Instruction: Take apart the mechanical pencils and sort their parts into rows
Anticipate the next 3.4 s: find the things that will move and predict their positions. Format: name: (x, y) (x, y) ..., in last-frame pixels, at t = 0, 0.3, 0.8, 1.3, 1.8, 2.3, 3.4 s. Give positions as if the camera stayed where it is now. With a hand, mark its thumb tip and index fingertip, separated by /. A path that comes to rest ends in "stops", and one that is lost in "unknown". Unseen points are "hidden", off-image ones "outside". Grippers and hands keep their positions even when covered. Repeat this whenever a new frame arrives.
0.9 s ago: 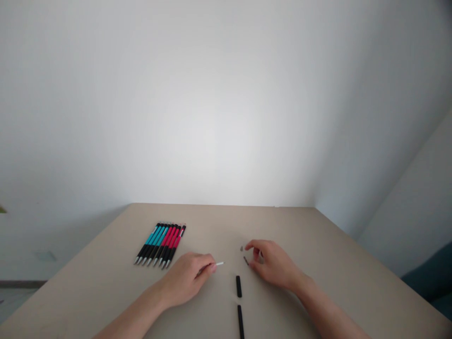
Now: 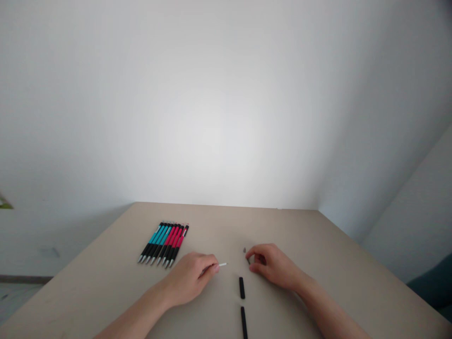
thin white inner tube: (222, 265) (221, 265) (221, 265) (221, 267) (226, 273) (232, 258) (230, 250)
small metal spring: (249, 262) (246, 265) (241, 268) stops
left hand: (219, 265)/(215, 278) (219, 265)/(215, 278) (219, 265)/(215, 278) (220, 267)/(216, 279) (225, 274)/(220, 289) (219, 263)/(214, 277) (218, 259)/(219, 265)
right hand: (254, 267)/(247, 263) (248, 270)/(245, 266) (243, 273)/(240, 268) (244, 273)/(240, 267) (228, 268)/(235, 286) (247, 246)/(250, 259) (247, 242)/(249, 256)

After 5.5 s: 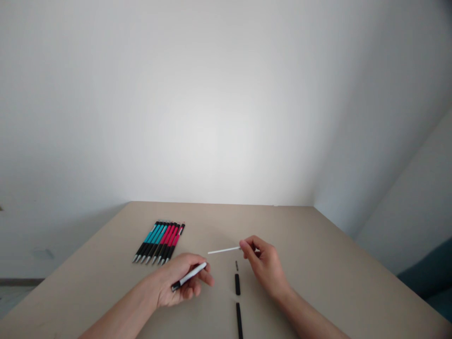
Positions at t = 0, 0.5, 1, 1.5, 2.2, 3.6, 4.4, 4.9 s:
thin white inner tube: (230, 250) (231, 250) (228, 251) (224, 261) (206, 259) (206, 243) stops
white upper barrel with black cap: (189, 276) (193, 280) (195, 281) (196, 286) hidden hidden hidden hidden
tiny white plastic ring: hidden hidden hidden hidden (222, 256) (236, 256) (237, 257) hidden
left hand: (207, 263)/(209, 271) (214, 260)/(209, 271) (216, 255)/(213, 269) (221, 255)/(219, 272) (221, 254)/(224, 268) (210, 245)/(213, 252) (209, 243)/(212, 250) (209, 242)/(211, 248)
right hand: (242, 241)/(244, 255) (241, 242)/(243, 256) (239, 243)/(242, 258) (227, 262)/(223, 253) (227, 258)/(225, 262) (242, 255)/(236, 256) (245, 258)/(237, 258) (243, 264)/(233, 272)

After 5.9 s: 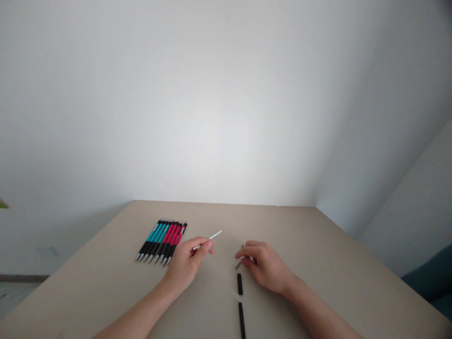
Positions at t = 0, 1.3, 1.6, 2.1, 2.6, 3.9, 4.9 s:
thin white inner tube: (208, 240) (208, 241) (208, 241) (208, 241) (208, 241) (215, 247) (235, 267)
left hand: (211, 242)/(212, 250) (211, 242)/(213, 249) (211, 243)/(214, 249) (211, 243)/(213, 250) (211, 243)/(214, 250) (216, 250)/(220, 259) (219, 259)/(225, 266)
right hand: (246, 262)/(235, 263) (244, 265)/(234, 272) (244, 265)/(234, 272) (243, 264)/(234, 271) (243, 264)/(233, 271) (234, 259)/(227, 254) (233, 271)/(230, 263)

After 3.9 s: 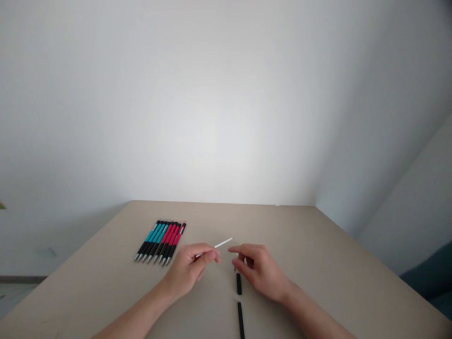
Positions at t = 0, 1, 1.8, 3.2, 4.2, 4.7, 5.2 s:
thin white inner tube: (215, 248) (235, 268) (265, 291) (264, 308) stops
white upper barrel with black cap: hidden hidden hidden (212, 260) (219, 248) (218, 253) (226, 256)
left hand: (216, 251)/(220, 259) (218, 260)/(225, 267) (213, 251)/(218, 256) (218, 265)/(222, 236) (211, 246)/(213, 243) (212, 247)/(215, 243) (217, 255)/(222, 253)
right hand: (234, 260)/(227, 255) (233, 272)/(230, 263) (266, 289)/(267, 288) (237, 257)/(236, 253) (230, 258)/(227, 259) (227, 270)/(227, 275) (228, 260)/(225, 260)

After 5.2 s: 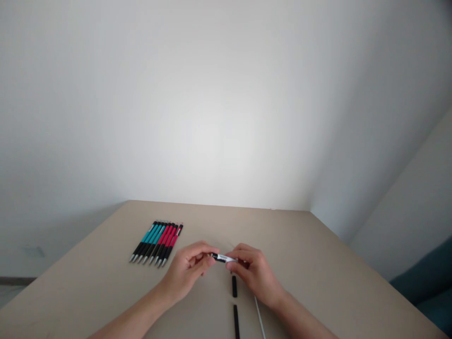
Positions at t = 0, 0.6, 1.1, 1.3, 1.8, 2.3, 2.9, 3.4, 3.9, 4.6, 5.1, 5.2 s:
white upper barrel with black cap: (223, 258) (250, 233) (259, 252) (259, 256) (260, 255) (257, 254) (257, 247) stops
left hand: (214, 258)/(219, 255) (211, 251)/(216, 252) stops
right hand: (225, 262)/(222, 263) (245, 238)/(243, 236) (258, 239)/(254, 236) (258, 242)/(252, 240) (261, 246)/(258, 245) (258, 249)/(253, 247) (249, 245)/(245, 243) (238, 246)/(236, 249) (238, 244)/(235, 244) (238, 266)/(229, 272) stops

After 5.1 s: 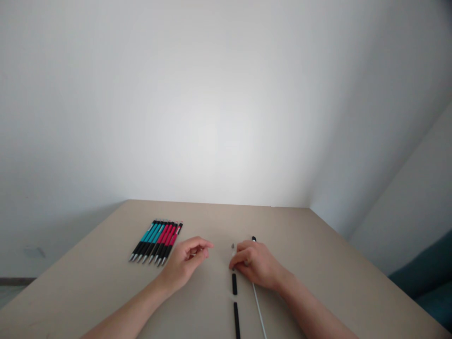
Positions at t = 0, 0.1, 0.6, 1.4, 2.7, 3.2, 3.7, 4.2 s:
pink mechanical pencil with black grip: (172, 244) (172, 244) (172, 244) (176, 235) (221, 246) (221, 246) stops
left hand: (209, 250)/(214, 247) (209, 250)/(213, 247) (203, 246)/(208, 246) (174, 234)/(171, 238) (206, 247)/(202, 254) (203, 241)/(192, 259) (204, 241)/(201, 251) (207, 245)/(205, 248)
right hand: (239, 264)/(230, 271) (239, 264)/(229, 270) (257, 263)/(247, 269) (243, 254)/(238, 258) (239, 241)/(239, 251) (238, 242)/(235, 248) (240, 242)/(237, 250) (240, 239)/(242, 255)

